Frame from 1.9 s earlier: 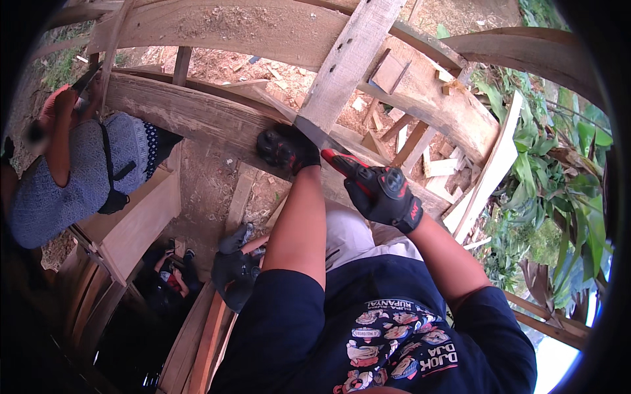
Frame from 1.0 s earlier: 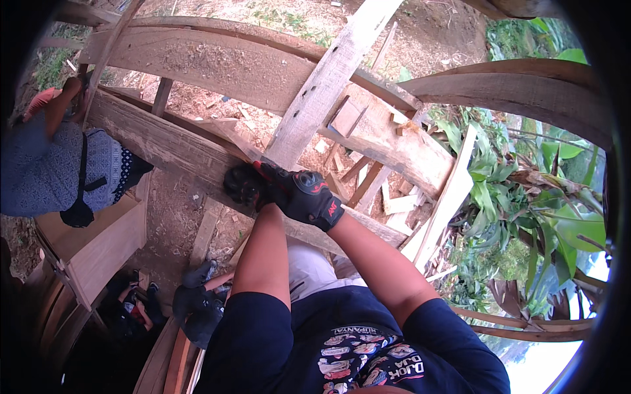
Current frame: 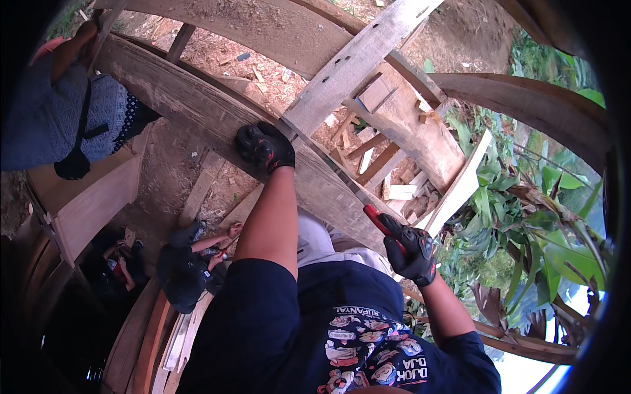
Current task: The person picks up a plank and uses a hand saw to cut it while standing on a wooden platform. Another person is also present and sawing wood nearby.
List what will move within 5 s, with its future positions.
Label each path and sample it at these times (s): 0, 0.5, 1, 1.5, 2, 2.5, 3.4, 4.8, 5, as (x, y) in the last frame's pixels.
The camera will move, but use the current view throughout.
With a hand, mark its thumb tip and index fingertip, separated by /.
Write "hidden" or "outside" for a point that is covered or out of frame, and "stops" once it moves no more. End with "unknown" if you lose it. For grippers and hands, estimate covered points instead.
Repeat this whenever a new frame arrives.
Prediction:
red-handled hand saw: (351, 188) (278, 121) (324, 167) (335, 173) (270, 110) (355, 186) (353, 160) (281, 126) (284, 128)
left hand: (263, 124)/(256, 127) (262, 125)/(256, 129) (262, 125)/(258, 129) (262, 121)/(257, 127) (268, 125)/(261, 129) (266, 121)/(261, 123) (272, 117)/(266, 116) (267, 123)/(263, 130) (263, 122)/(259, 129)
right hand: (384, 237)/(379, 210) (304, 163)/(295, 135) (363, 217)/(352, 190) (367, 225)/(363, 199) (292, 152)/(285, 123) (395, 240)/(393, 214) (406, 210)/(404, 186) (310, 175)/(301, 139) (309, 176)/(304, 144)

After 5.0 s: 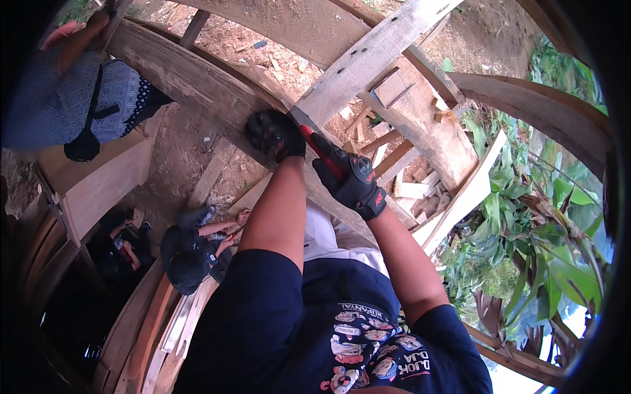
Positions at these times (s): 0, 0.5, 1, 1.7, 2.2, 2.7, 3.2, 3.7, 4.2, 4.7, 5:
red-handled hand saw: (296, 116) (365, 192) (284, 104) (318, 144) (281, 106) (344, 176) (276, 93) (319, 139) (323, 134) (315, 123) (301, 142)
left hand: (276, 110)/(271, 117) (277, 109)/(275, 115) (284, 111)/(276, 111) (282, 108)/(277, 112) (286, 111)/(281, 117) (276, 111)/(271, 117) (295, 116)/(285, 116) (275, 111)/(270, 117) (273, 112)/(268, 120) (310, 120)/(296, 108) (302, 134)/(286, 123)
right hand: (319, 167)/(316, 134) (398, 251)/(398, 224) (305, 129)/(297, 106) (348, 187)/(343, 156) (303, 146)/(297, 113) (368, 244)/(367, 209) (284, 131)/(282, 98) (334, 197)/(335, 162) (344, 192)/(340, 158) (324, 167)/(322, 132) (322, 184)/(312, 153)

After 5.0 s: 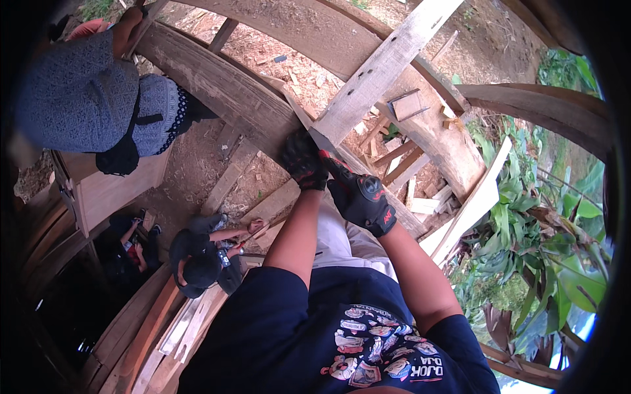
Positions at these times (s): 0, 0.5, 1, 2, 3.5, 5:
red-handled hand saw: (318, 141) (317, 143) (301, 137) (324, 161) (308, 123) (315, 113)
left hand: (318, 142)/(303, 131) (309, 130)/(300, 128) (309, 130)/(301, 125) (310, 132)/(303, 129) (320, 127)/(310, 123) (317, 129)/(307, 128)
right hand: (336, 182)/(328, 151) (340, 176)/(336, 150) (315, 159)/(314, 137) (353, 202)/(339, 171) (322, 152)/(321, 129) (313, 145)/(314, 119)

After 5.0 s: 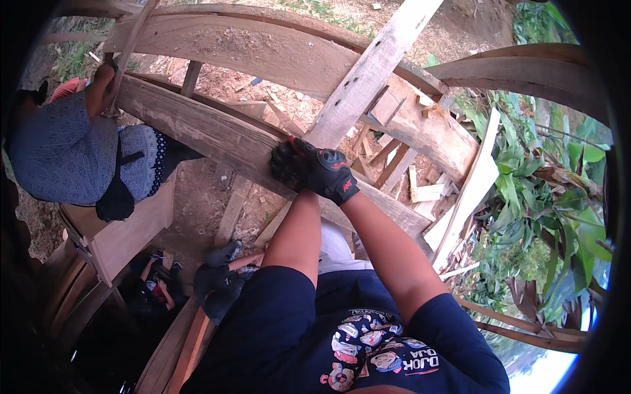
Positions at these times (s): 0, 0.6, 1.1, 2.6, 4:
red-handled hand saw: (293, 135) (315, 158) (356, 191) (295, 139) (319, 165)
right hand: (298, 166)/(293, 141) (327, 203)/(319, 172) (380, 249)/(369, 215) (316, 179)/(309, 149) (342, 208)/(331, 178)

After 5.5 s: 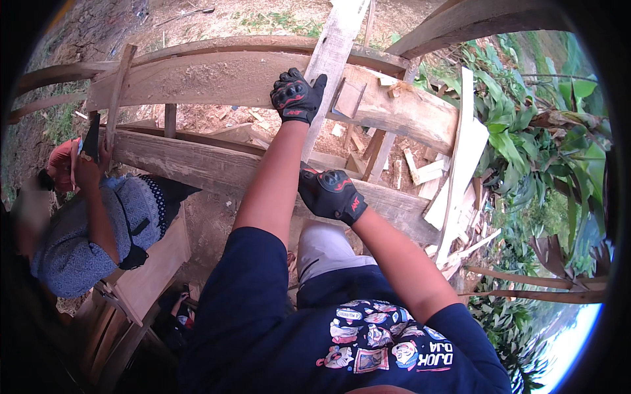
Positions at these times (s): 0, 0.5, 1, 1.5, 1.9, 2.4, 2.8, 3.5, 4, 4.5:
red-handled hand saw: (305, 170) (306, 172) (306, 170) (302, 170) (294, 169) (302, 171) (306, 184) (345, 200) (360, 213) (343, 218)
pale plank with nail holes: (326, 67) (329, 68) (331, 69) (330, 72) (329, 73) (332, 70) (334, 53) (317, 64) (338, 69) (353, 65)
left hand: (325, 79)/(295, 77) (322, 77)/(295, 81) (317, 68)/(295, 72) (316, 67)/(293, 71) (316, 67)/(294, 74) (344, 83)/(306, 70) (352, 70)/(304, 44) (341, 62)/(279, 47) (354, 55)/(294, 41) (365, 58)/(317, 33)
right hand: (304, 188)/(294, 173) (299, 195)/(291, 181) (297, 194)/(291, 186) (283, 193)/(279, 185) (269, 194)/(266, 188) (291, 201)/(284, 187) (300, 212)/(296, 203) (338, 233)/(336, 229) (368, 246)/(360, 238) (310, 239)/(299, 218)

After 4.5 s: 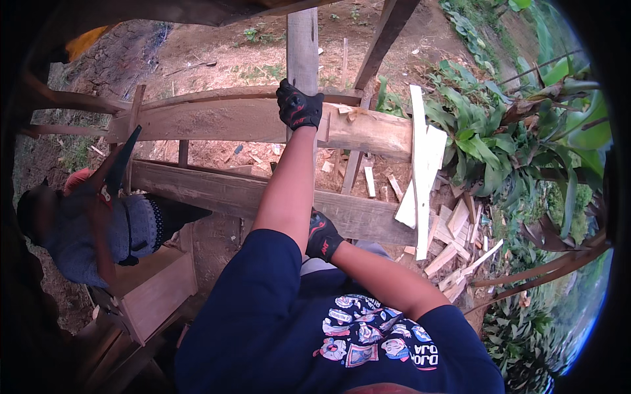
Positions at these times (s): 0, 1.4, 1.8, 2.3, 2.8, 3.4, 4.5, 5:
red-handled hand saw: (314, 214) (251, 212) (274, 214) (294, 201) (300, 191) (299, 193) (302, 182) (294, 184)
pale plank with nail holes: (303, 98) (283, 113) (286, 108) (293, 122) (294, 125) (296, 126) (294, 132) (298, 129)
left hand: (321, 94)/(285, 81) (286, 131)/(265, 107) (299, 113)/(277, 101) (311, 123)/(282, 112) (314, 123)/(283, 106) (314, 122)/(284, 103) (314, 120)/(285, 100) (316, 122)/(289, 100)
right hand: (288, 232)/(279, 216) (253, 237)/(244, 213) (295, 258)/(279, 231) (313, 244)/(302, 216) (327, 231)/(313, 205) (324, 239)/(310, 207) (325, 212)/(310, 191) (305, 220)/(293, 199)

